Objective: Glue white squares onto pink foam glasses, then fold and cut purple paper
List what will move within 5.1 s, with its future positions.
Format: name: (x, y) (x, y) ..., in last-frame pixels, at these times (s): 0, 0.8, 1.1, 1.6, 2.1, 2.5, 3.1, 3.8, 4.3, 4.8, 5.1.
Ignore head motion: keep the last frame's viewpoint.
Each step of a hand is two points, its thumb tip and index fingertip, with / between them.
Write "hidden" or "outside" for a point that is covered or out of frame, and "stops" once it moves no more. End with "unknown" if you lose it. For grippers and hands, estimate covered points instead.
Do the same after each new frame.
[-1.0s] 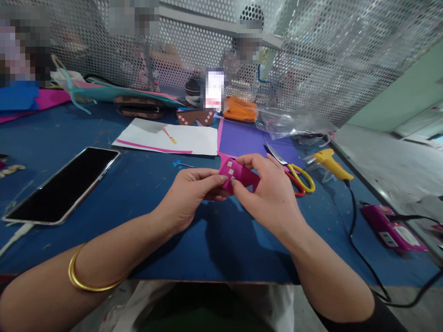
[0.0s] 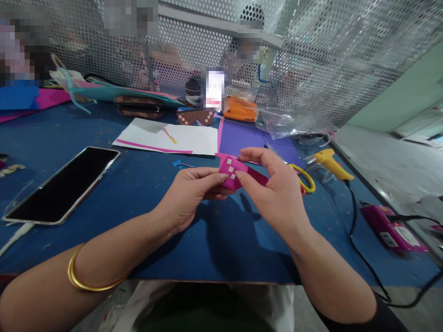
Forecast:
right hand: (242, 172)/(239, 156) (238, 170)/(238, 173) (239, 171)/(237, 173) (238, 172)/(238, 174) (239, 171)/(238, 174) (239, 173)/(238, 175) (235, 173)/(243, 155) (238, 173)/(242, 158) (236, 174)/(240, 154) (239, 171)/(231, 171) (239, 171)/(230, 172)

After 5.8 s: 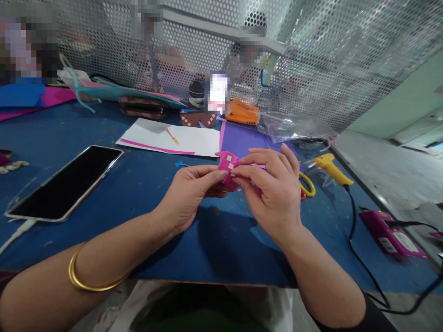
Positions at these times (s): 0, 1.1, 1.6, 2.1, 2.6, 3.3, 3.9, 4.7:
pink foam glasses: (237, 172) (242, 179) stops
left hand: (233, 169)/(235, 174) (237, 177)/(236, 180) (238, 178)/(236, 182) (239, 178)/(236, 181) (240, 179)/(237, 181) (238, 177)/(237, 180) (242, 178)/(238, 180) (242, 180)/(238, 181)
right hand: (242, 172)/(233, 174) (245, 171)/(240, 172) (245, 171)/(240, 174) (243, 173)/(238, 176) (244, 173)/(239, 175) (246, 171)/(240, 174) (247, 170)/(242, 175) (242, 173)/(238, 178)

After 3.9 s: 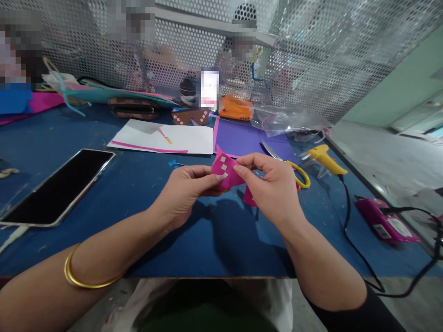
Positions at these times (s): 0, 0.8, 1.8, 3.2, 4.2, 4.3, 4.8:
pink foam glasses: (234, 176) (231, 177) (234, 179) (214, 145) (230, 152) (227, 159) (225, 172)
small white square: hidden hidden (245, 202) (240, 143) (272, 139) (270, 144) (273, 155)
left hand: (231, 173)/(229, 176) (232, 175)/(229, 177) (218, 158)/(217, 167) (198, 147)/(198, 148) (170, 121)/(169, 121) (193, 124)/(195, 122) (247, 157)/(243, 165)
right hand: (237, 165)/(233, 170) (233, 169)/(229, 173) (241, 158)/(232, 174) (235, 156)/(233, 156) (250, 154)/(247, 154) (248, 157)/(246, 161) (254, 157)/(250, 166)

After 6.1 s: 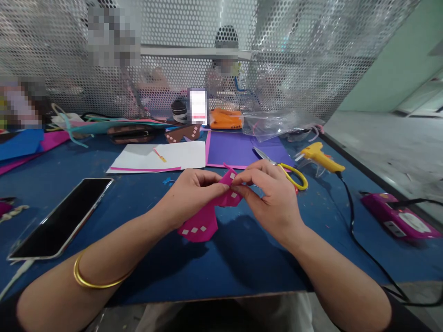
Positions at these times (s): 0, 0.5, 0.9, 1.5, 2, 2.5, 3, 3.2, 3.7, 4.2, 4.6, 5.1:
pink foam glasses: (212, 207) (213, 206) (210, 204) (208, 200) (208, 198) (208, 201) (208, 200) (205, 195) (202, 188) stops
yellow hot glue gun: (320, 156) (320, 156) (320, 156) (320, 156) (319, 153) (316, 154) (334, 143) (318, 140) (275, 185) (267, 188) stops
small white square: (231, 185) (234, 186) (245, 178) (240, 203) stops
left hand: (233, 187)/(236, 194) (236, 187)/(231, 200) (232, 185)/(231, 192) (230, 181)/(225, 186) (230, 179)/(226, 182) (232, 185)/(226, 188) (229, 180)/(226, 186) (225, 175)/(221, 183) (220, 165)/(220, 173) (220, 165)/(221, 171) stops
right hand: (236, 183)/(233, 184) (240, 182)/(239, 188) (250, 174)/(249, 178) (247, 198)/(239, 202) (312, 153)/(318, 148) (318, 166)/(317, 157) (325, 153)/(329, 145) (298, 149)/(294, 147) (261, 191)/(262, 192) (257, 194)/(258, 195) stops

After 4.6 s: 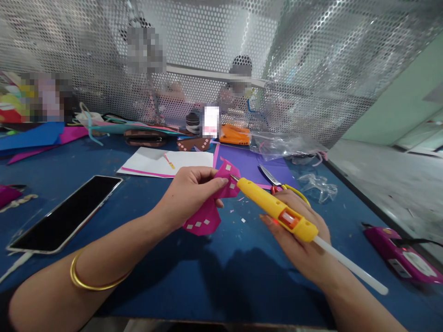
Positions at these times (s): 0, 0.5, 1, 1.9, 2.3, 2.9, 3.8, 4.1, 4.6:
yellow hot glue gun: (276, 209) (276, 209) (276, 209) (276, 209) (276, 209) (275, 208) (276, 210) (287, 208) (329, 179)
left hand: (234, 179)/(233, 181) (234, 179)/(233, 183) (234, 180)/(233, 184) (235, 180)/(233, 185) (234, 180)/(232, 186) (233, 180)/(233, 185) (234, 181)/(233, 184) (234, 182)/(232, 187) (235, 185)/(231, 191)
right hand: (265, 214)/(267, 214) (264, 213)/(267, 214) (264, 214)/(269, 215) (265, 213)/(270, 215) (264, 215)/(269, 215) (264, 214)/(270, 214) (264, 214)/(270, 215) (271, 216)/(271, 213) (307, 181)/(300, 182)

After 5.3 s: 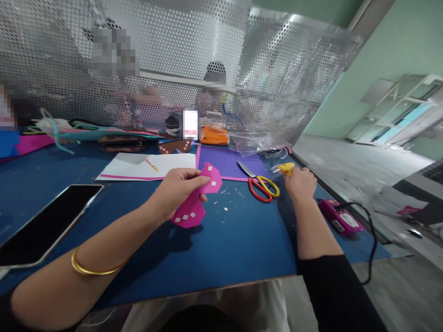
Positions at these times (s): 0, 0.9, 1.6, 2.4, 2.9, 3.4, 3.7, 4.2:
small white square: (226, 209) (224, 211) (222, 180) (218, 187) stops
left hand: (216, 179)/(211, 183) (211, 179)/(209, 185) (216, 183)/(214, 176) (218, 190)/(217, 192) (218, 190)/(217, 193) (218, 184)/(215, 187) stops
right hand: (289, 175)/(291, 171) (228, 210)/(227, 210) (227, 180)/(229, 183) (226, 186)/(223, 189) (224, 187)/(221, 193) (222, 185)/(223, 186) stops

